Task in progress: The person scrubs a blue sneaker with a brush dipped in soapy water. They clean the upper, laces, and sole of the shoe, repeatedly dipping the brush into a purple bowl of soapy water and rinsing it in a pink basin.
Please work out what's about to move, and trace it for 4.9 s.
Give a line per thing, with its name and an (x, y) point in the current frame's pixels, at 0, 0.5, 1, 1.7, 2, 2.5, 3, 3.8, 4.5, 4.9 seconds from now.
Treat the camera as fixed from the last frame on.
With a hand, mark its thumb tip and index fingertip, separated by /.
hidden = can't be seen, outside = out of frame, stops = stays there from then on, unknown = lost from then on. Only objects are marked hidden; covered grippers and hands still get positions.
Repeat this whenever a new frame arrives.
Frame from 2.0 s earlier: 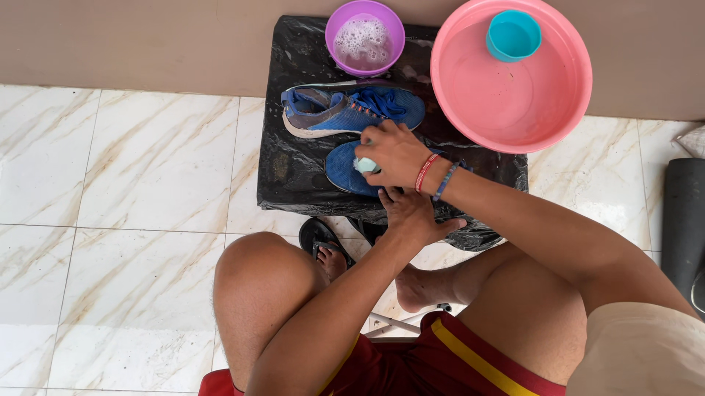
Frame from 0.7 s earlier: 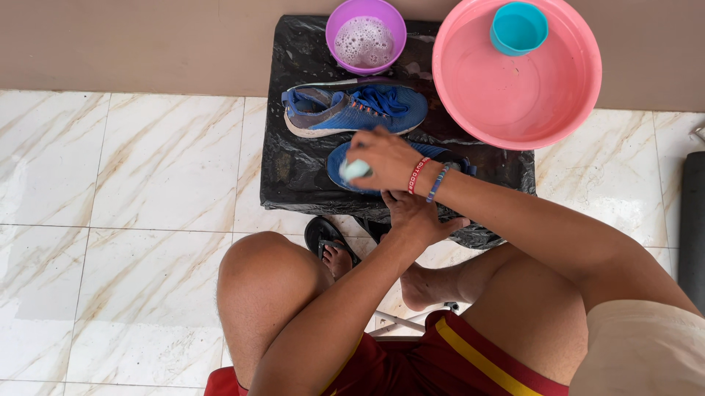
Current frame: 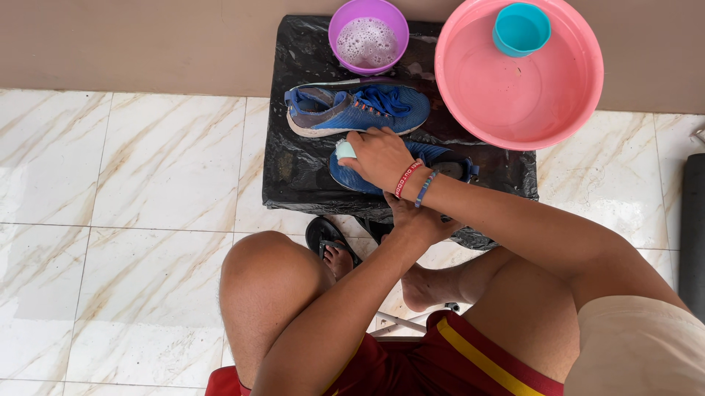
mint green scrub brush: (347, 151) (348, 167) (354, 172) (346, 167) (345, 171) (346, 152) (345, 183) (346, 146) (346, 168) (348, 155)
right hand: (341, 160)/(355, 145) (348, 184)/(342, 161) (349, 187)/(347, 168) (340, 182)/(344, 162) (342, 188)/(344, 165) (344, 168)/(341, 144) (347, 198)/(330, 175) (340, 162)/(345, 142) (340, 183)/(343, 165) (343, 172)/(348, 153)

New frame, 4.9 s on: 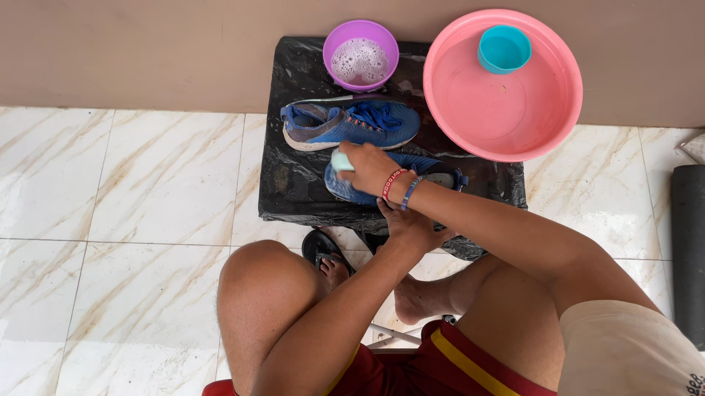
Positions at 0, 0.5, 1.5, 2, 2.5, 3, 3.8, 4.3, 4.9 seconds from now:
mint green scrub brush: (344, 161) (356, 158) (409, 130) (402, 157) (414, 146) (413, 155) (403, 170) (402, 164) (400, 150)
left hand: (467, 227)/(417, 191) (460, 227)/(418, 186) (440, 216)/(418, 180) (442, 238)/(416, 190) (433, 198)/(409, 177) (408, 190)/(399, 168) (415, 236)/(398, 207) (417, 251)/(401, 204) (396, 253)/(403, 206)
right hand: (338, 177)/(343, 159) (351, 173)/(349, 154) (406, 138)/(408, 122) (393, 160)/(397, 151) (407, 152)/(409, 145) (397, 155)/(404, 150) (394, 178)/(392, 166) (397, 177)/(398, 164) (395, 158)/(400, 149)

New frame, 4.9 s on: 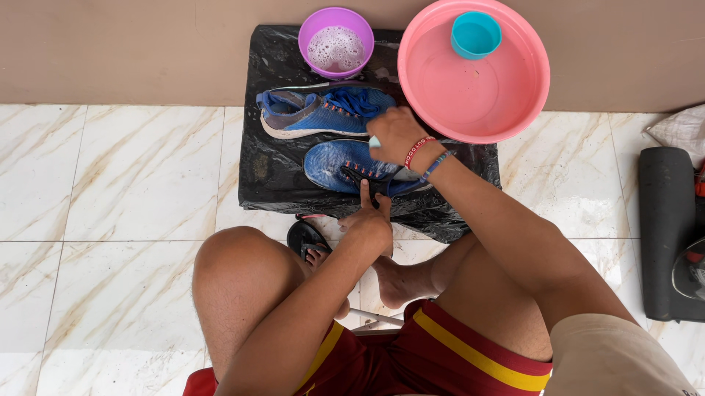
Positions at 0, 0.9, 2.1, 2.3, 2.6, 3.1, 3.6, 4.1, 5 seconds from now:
mint green scrub brush: (376, 142) (368, 141) (356, 139) (353, 165) (345, 157) (349, 140) (347, 160) (345, 139) (337, 147)
right hand: (371, 150)/(376, 142) (363, 148)/(365, 140) (349, 144)/(357, 140) (337, 159)/(346, 158) (338, 162)/(346, 157) (346, 148)/(352, 140) (339, 164)/(344, 158) (338, 150)/(344, 149) (333, 155)/(345, 154)

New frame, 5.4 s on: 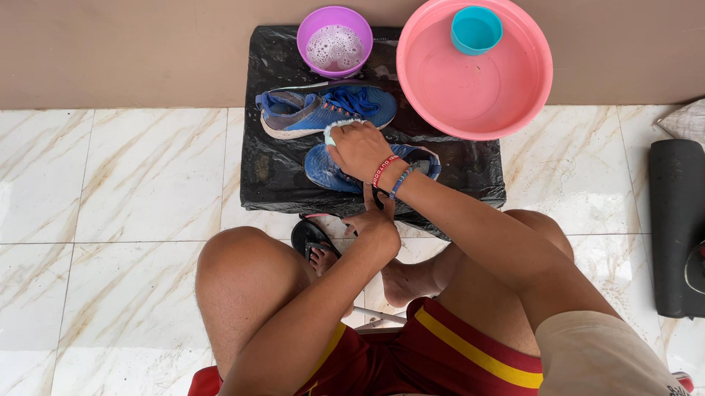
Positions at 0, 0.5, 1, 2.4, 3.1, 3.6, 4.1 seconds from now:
mint green scrub brush: (336, 132) (339, 158) (352, 147) (377, 177) (402, 101) (409, 93) (398, 104)
left hand: (382, 238)/(383, 195) (381, 236)/(380, 197) (375, 234)/(380, 196) (380, 234)/(385, 195) (383, 181)/(385, 162) (379, 162)/(374, 147) (384, 153)/(374, 143)
right hand: (332, 149)/(337, 140) (333, 162)/(344, 159) (342, 152)/(357, 150) (346, 172)/(369, 170) (398, 94)/(408, 107) (404, 86)/(415, 98) (391, 103)/(401, 106)

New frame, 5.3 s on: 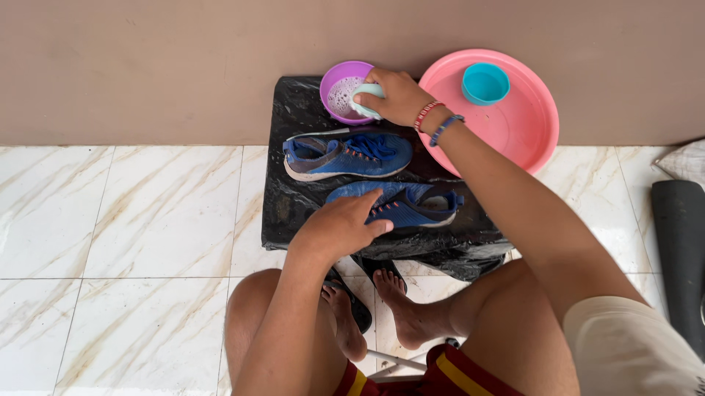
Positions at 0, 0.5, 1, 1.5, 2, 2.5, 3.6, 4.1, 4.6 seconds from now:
mint green scrub brush: (368, 99) (349, 107) (354, 102) (384, 166) (389, 219) (407, 195) (393, 207) (397, 207) (384, 210)
blue sneaker with dark laces: (394, 206) (394, 206) (394, 206) (389, 206) (390, 202) (383, 194) (385, 205) stops
left hand: (388, 224)/(378, 190) (392, 221)/(385, 193) (388, 217)/(381, 189) (352, 211)/(333, 197) (338, 205)/(327, 184) (326, 180)/(322, 179) (327, 181)/(327, 189) (329, 181)/(325, 186) (339, 183)/(336, 188)
right hand: (355, 99)/(365, 89) (341, 113)/(348, 103) (343, 96)/(349, 90) (378, 161)/(381, 154) (382, 226)/(386, 216) (398, 200)/(404, 191) (383, 212)/(392, 203) (393, 212)/(401, 212) (375, 212)/(386, 216)

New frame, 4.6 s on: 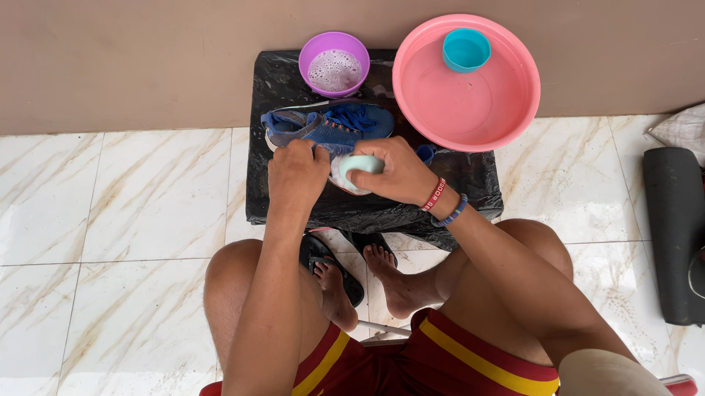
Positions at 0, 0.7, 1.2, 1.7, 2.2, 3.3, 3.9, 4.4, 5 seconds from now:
mint green scrub brush: (358, 171) (361, 166) (367, 179) (371, 179) (390, 166) (374, 170) (372, 180) (370, 174) (383, 162)
left hand: (315, 148)/(314, 155) (314, 147)/(311, 144) (308, 149)/(305, 149) (305, 151)/(304, 154) (299, 151)/(302, 161) (302, 153)/(305, 166) (299, 153)/(301, 152) (304, 154)/(304, 154) (311, 156)/(312, 156)
right hand: (349, 173)/(360, 177) (353, 168)/(364, 173) (363, 189)/(367, 186) (373, 186)/(367, 181) (380, 177)/(386, 169) (368, 182)/(372, 175) (366, 187)/(368, 185) (362, 178)/(367, 175) (373, 170)/(388, 163)

